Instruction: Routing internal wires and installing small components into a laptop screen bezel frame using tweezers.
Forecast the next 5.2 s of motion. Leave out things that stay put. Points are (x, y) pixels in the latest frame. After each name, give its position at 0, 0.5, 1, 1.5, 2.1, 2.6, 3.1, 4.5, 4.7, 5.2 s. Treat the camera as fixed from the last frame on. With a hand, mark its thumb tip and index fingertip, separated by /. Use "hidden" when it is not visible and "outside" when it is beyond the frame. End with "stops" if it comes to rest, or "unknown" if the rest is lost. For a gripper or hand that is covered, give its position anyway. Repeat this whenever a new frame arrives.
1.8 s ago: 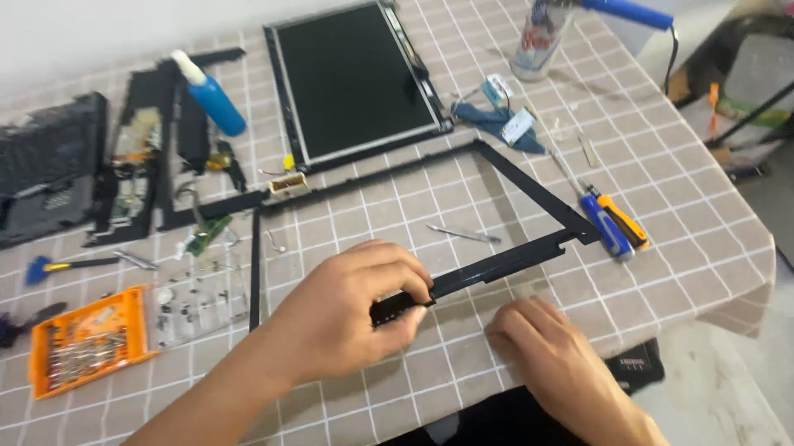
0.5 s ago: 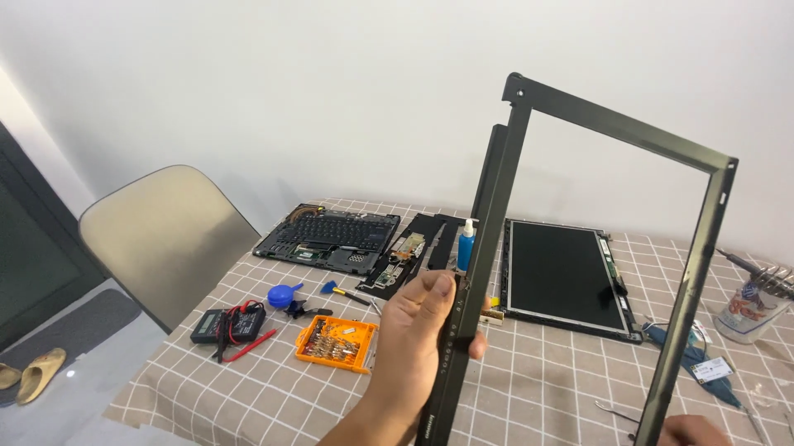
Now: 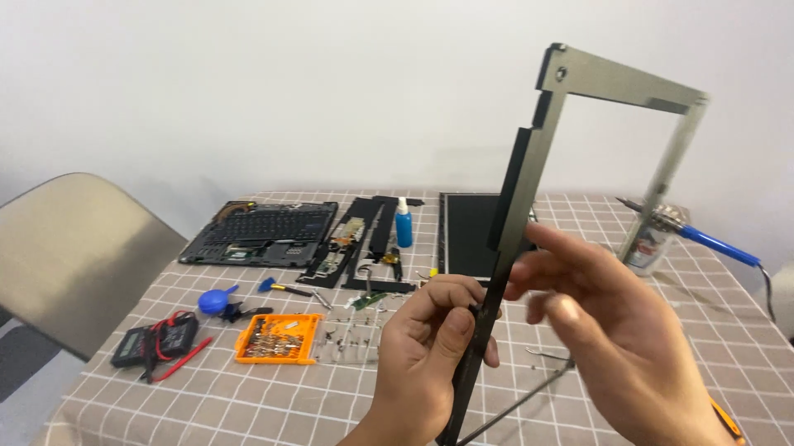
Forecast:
black laptop screen bezel: (577, 254) (602, 277) (604, 275) (636, 304) (618, 329) (603, 342) (597, 343) (576, 358) (570, 355) (573, 364)
left hand: (465, 309)/(475, 313) (482, 329)/(494, 334) (494, 342)/(498, 352) (530, 381)/(529, 393) (504, 359)/(501, 381) (502, 360)/(509, 387) (495, 352)/(499, 368) (486, 374)/(484, 367) (488, 372)/(480, 361) (486, 376)/(490, 377)
right hand: (548, 300)/(531, 240) (519, 288)/(527, 293) (534, 332)/(530, 308) (572, 379)/(566, 362) (537, 339)/(533, 335) (519, 343)/(518, 348) (506, 334)/(510, 337) (498, 350)/(516, 364) (497, 349)/(512, 360) (498, 352)/(501, 362)

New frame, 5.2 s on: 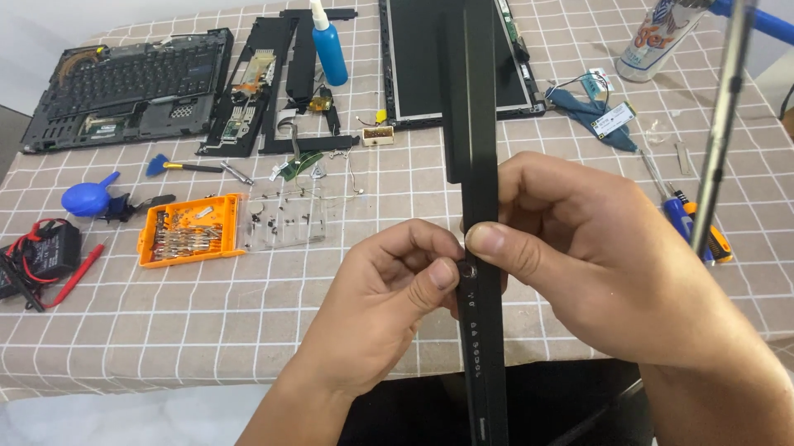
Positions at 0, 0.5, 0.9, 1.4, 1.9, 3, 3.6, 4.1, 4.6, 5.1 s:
black laptop screen bezel: (589, 235) (592, 248) (595, 248) (596, 195) (672, 272) (542, 308) (519, 245) (526, 250) stops
curved metal tweezers: hidden hidden hidden hidden (538, 198) (538, 198) (538, 198) (536, 195) (533, 213) (489, 263)
left hand: (453, 268)/(460, 262) (454, 273)/(459, 285) (453, 272)/(461, 282) (481, 270)/(477, 270) outside/(593, 406) (435, 298)/(441, 291) (415, 233)/(419, 224) (433, 256)/(434, 245) (433, 257)/(436, 236) (441, 273)/(446, 223)
right hand: (470, 233)/(475, 246) (471, 241)/(484, 256) (467, 240)/(484, 252) (510, 246)/(514, 246) outside/(718, 416) (463, 335)/(458, 316) (634, 315)/(639, 265) (570, 219)/(564, 190) (546, 236)/(526, 214) (486, 272)/(494, 268)

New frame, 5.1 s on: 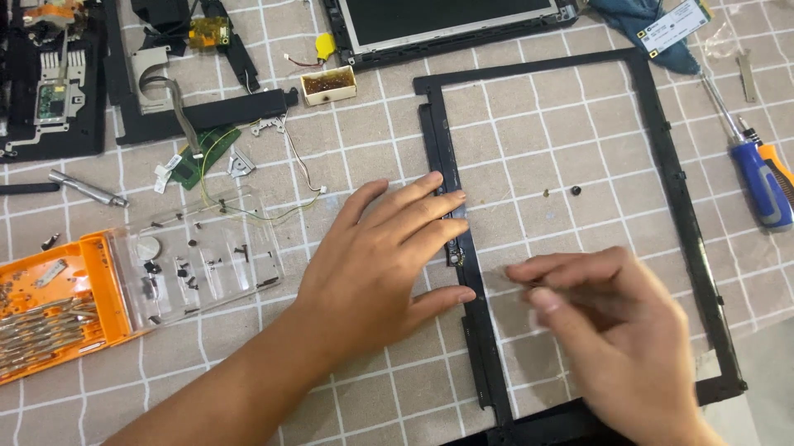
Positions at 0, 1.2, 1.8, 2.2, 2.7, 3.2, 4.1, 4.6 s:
curved metal tweezers: (552, 291) (483, 302) (480, 302) (481, 299) (479, 290) (479, 294) (483, 295) (569, 249)
right hand: (539, 294)/(550, 288) (494, 331)/(499, 322) (481, 325)/(492, 324) (485, 323)/(492, 320) (484, 315)/(493, 311) (484, 317)/(492, 321) (489, 318)/(493, 315) (563, 257)/(554, 248)

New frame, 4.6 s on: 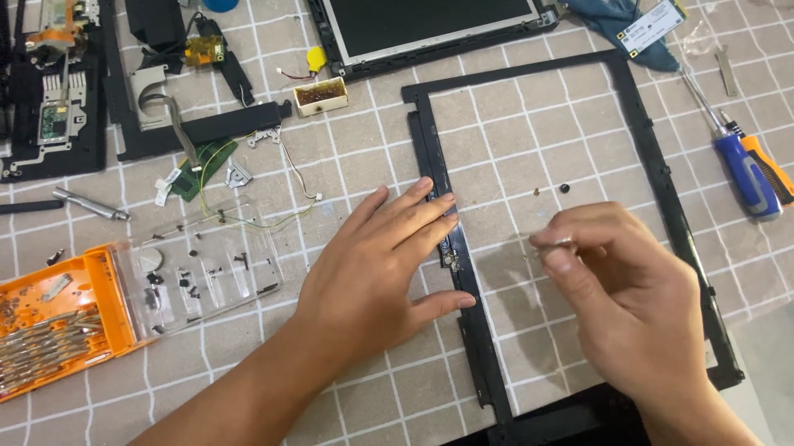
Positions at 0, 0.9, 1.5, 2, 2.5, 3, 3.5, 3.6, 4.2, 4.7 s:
curved metal tweezers: (556, 244) (521, 244) (510, 273) (501, 268) (487, 286) (489, 288) (487, 292) (487, 292) (527, 259) (529, 261)
left hand: (469, 304)/(456, 217) (464, 294)/(456, 219) (462, 287)/(457, 218) (461, 285)/(457, 218) (457, 278)/(456, 219) (458, 280)/(456, 219) (456, 280)/(457, 217) (457, 281)/(457, 218) (442, 272)/(451, 264) (446, 271)/(453, 266)
right hand: (551, 253)/(543, 245) (513, 257)/(521, 248) (505, 280)/(510, 274) (499, 274)/(504, 271) (495, 290)/(495, 286) (492, 292)/(497, 293) (489, 294)/(499, 301) (494, 295)/(499, 298) (514, 263)/(525, 259) (514, 265)/(525, 260)

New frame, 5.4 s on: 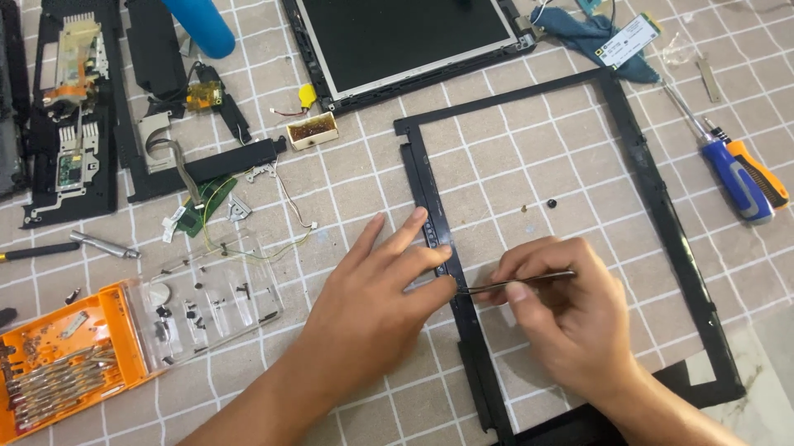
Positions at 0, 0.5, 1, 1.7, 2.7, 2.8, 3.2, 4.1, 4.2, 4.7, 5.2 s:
curved metal tweezers: (516, 281) (520, 301) (612, 222) (512, 223) stops
left hand: (413, 290)/(438, 296) (422, 282)/(440, 292) (441, 293)/(447, 283) (438, 287)/(442, 284) (442, 290)/(440, 240) (437, 288)/(439, 237) (427, 285)/(437, 230) (419, 269)/(439, 245) (416, 266)/(436, 248) (423, 269)/(434, 260) (425, 260)/(432, 260)
right hand: (515, 283)/(526, 278) (507, 299)/(516, 294) (583, 266)/(558, 265) (510, 300)/(505, 273) (475, 331)/(468, 304) (475, 330)/(471, 306) (473, 319)/(459, 287) (451, 285)/(451, 284) (450, 286)/(449, 281) (446, 283)/(449, 284) (441, 281)/(452, 297)

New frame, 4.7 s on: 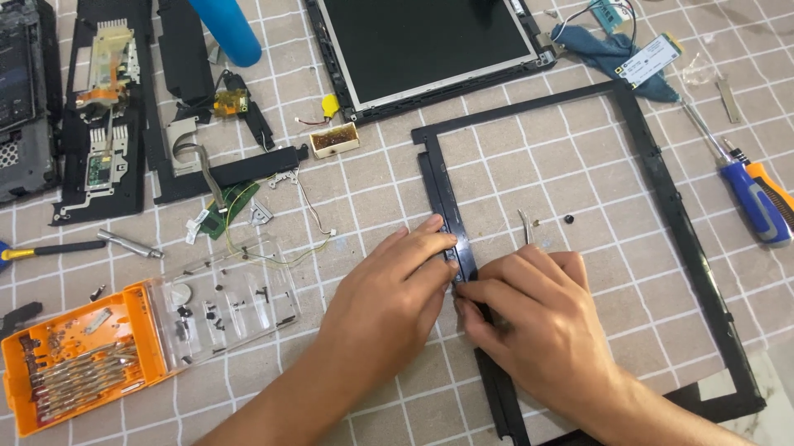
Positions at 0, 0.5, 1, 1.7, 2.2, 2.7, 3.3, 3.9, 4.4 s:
curved metal tweezers: (527, 235) (527, 235) (527, 235) (527, 235) (527, 235) (527, 235) (546, 254) (499, 288) (486, 291)
left hand: (440, 279)/(451, 271) (442, 270)/(449, 270) (455, 279)/(451, 273) (456, 296)/(461, 280) (455, 296)/(463, 277) (457, 297)/(465, 276) (455, 297)/(468, 275) stops
right hand: (462, 294)/(466, 296) (457, 291)/(469, 308) (470, 302)/(470, 305) (536, 305)/(530, 274) (500, 333)/(482, 311) (494, 330)/(484, 300) (553, 265)/(554, 255) (503, 288)/(502, 280) (496, 279)/(495, 280)

